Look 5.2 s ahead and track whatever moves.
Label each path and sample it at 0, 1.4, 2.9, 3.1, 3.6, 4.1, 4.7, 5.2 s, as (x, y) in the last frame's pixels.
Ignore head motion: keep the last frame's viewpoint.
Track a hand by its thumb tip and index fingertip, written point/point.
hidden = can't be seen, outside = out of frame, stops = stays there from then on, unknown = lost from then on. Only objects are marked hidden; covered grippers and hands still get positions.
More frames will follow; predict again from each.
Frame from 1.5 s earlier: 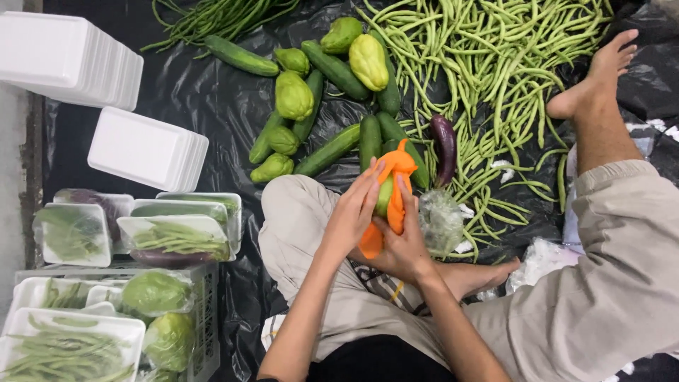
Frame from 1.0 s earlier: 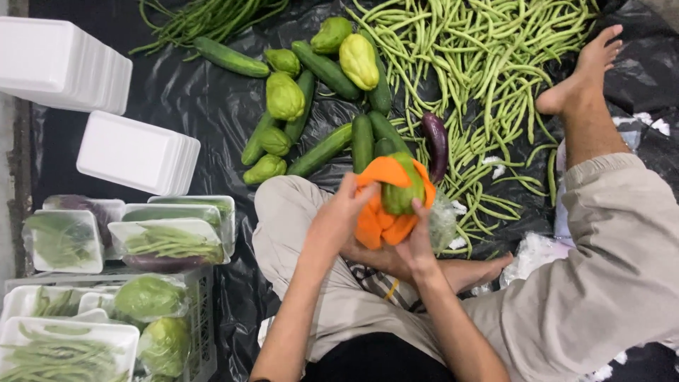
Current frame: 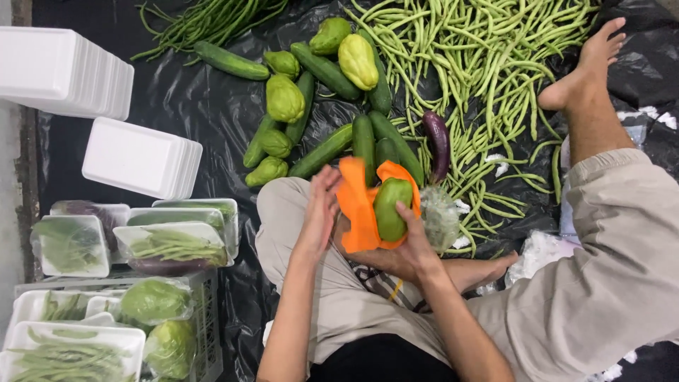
green chayote: (393, 208) (369, 194) (376, 200) (385, 192) (408, 178) (362, 191) (368, 185) (360, 183)
orange cloth: (369, 205) (372, 188) (384, 175) (383, 176) (380, 185) stops
clear plastic wrap: (439, 218) (439, 218) (439, 218) (439, 218) (439, 218) (439, 218) (440, 222) (402, 170)
left hand: (324, 182)/(337, 167) (357, 162)/(364, 173) (349, 153)/(349, 152) (359, 162)/(362, 165) (349, 167)/(346, 157) (376, 201)/(364, 184) (388, 206)/(366, 179) (381, 202)/(359, 170)
right hand: (395, 205)/(390, 191) (374, 173)/(373, 170) (362, 215)/(383, 180) (369, 202)/(402, 167) (428, 166)/(413, 171) (383, 201)/(390, 177) (443, 202)/(447, 200) (443, 180)/(430, 173)

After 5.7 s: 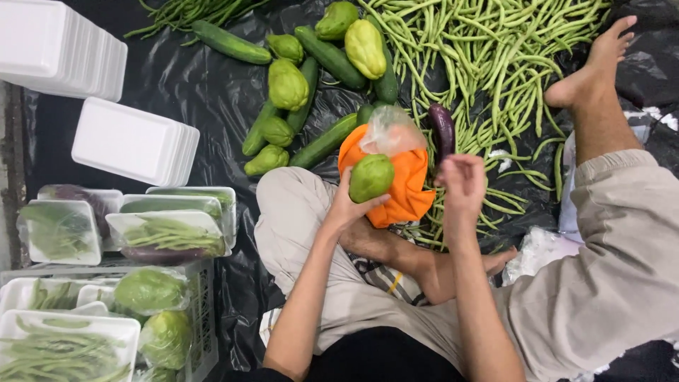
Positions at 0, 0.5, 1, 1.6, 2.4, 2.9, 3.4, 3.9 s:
green chayote: (370, 177) (364, 175) (366, 178) (365, 177) (366, 178) (364, 179) (363, 175) (348, 168)
clear plastic wrap: (390, 133) (390, 114) (391, 117) (386, 115) (367, 132) (372, 133) (372, 143) (357, 165)
left hand: (390, 200)/(368, 173) (387, 191)/(367, 162) (388, 197)/(369, 164) (388, 200)/(368, 170) (386, 205)/(367, 171) (383, 208)/(364, 164) (383, 199)/(364, 165) (355, 181)/(342, 156)
right hand: (445, 160)/(448, 159) (376, 145)/(386, 116) (392, 136)/(391, 124) (376, 144)/(390, 120) (386, 155)/(375, 140) (385, 150)/(375, 137) (382, 162)/(373, 148) (356, 219)/(347, 208)

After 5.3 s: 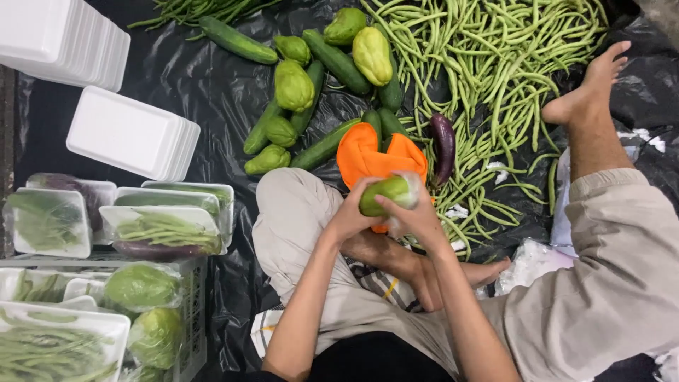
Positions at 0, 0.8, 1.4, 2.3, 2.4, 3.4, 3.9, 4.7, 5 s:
green chayote: (385, 195) (397, 195) (404, 186) (342, 198) (343, 198) (351, 198) (354, 201) (353, 189) (351, 189)
clear plastic wrap: (405, 195) (413, 201) (404, 184) (347, 205) (350, 205) (355, 207) (356, 210) (355, 201) (354, 199)
left hand: (389, 217)/(386, 178) (362, 183)/(365, 186) (372, 183)/(379, 187) (333, 180)/(331, 183) (331, 177)/(334, 181) (316, 176)/(352, 175) (323, 177)/(356, 178) (348, 173)/(341, 175) (337, 169)/(344, 174)
right hand: (376, 199)/(394, 169) (396, 211)/(408, 178) (393, 207)/(416, 175) (373, 190)/(368, 190) (369, 192)/(370, 195) (385, 204)/(378, 199) (377, 189)/(383, 205) (369, 204)/(371, 200) (379, 204)/(375, 202)

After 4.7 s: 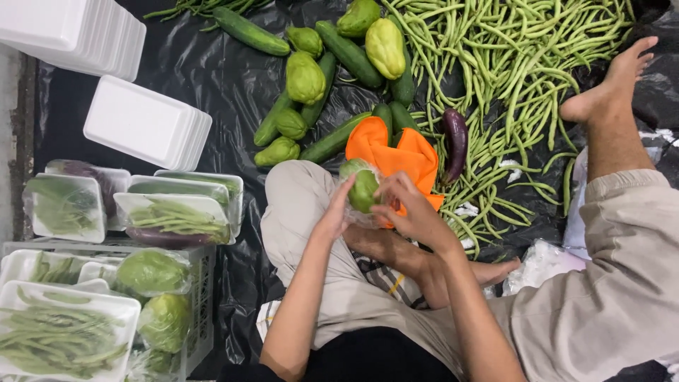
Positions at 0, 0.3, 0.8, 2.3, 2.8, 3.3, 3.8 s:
left hand: (356, 169)/(349, 171) (345, 164)/(352, 169) (338, 162)/(357, 168) (338, 161)/(362, 172) (329, 159)/(363, 164) (342, 166)/(365, 168) (336, 167)/(361, 168)
right hand: (376, 200)/(378, 195) (386, 200)/(383, 197) (389, 192)/(368, 195) (378, 194)/(376, 193) (364, 204)/(377, 205) (404, 161)/(400, 171) (381, 183)/(389, 192)

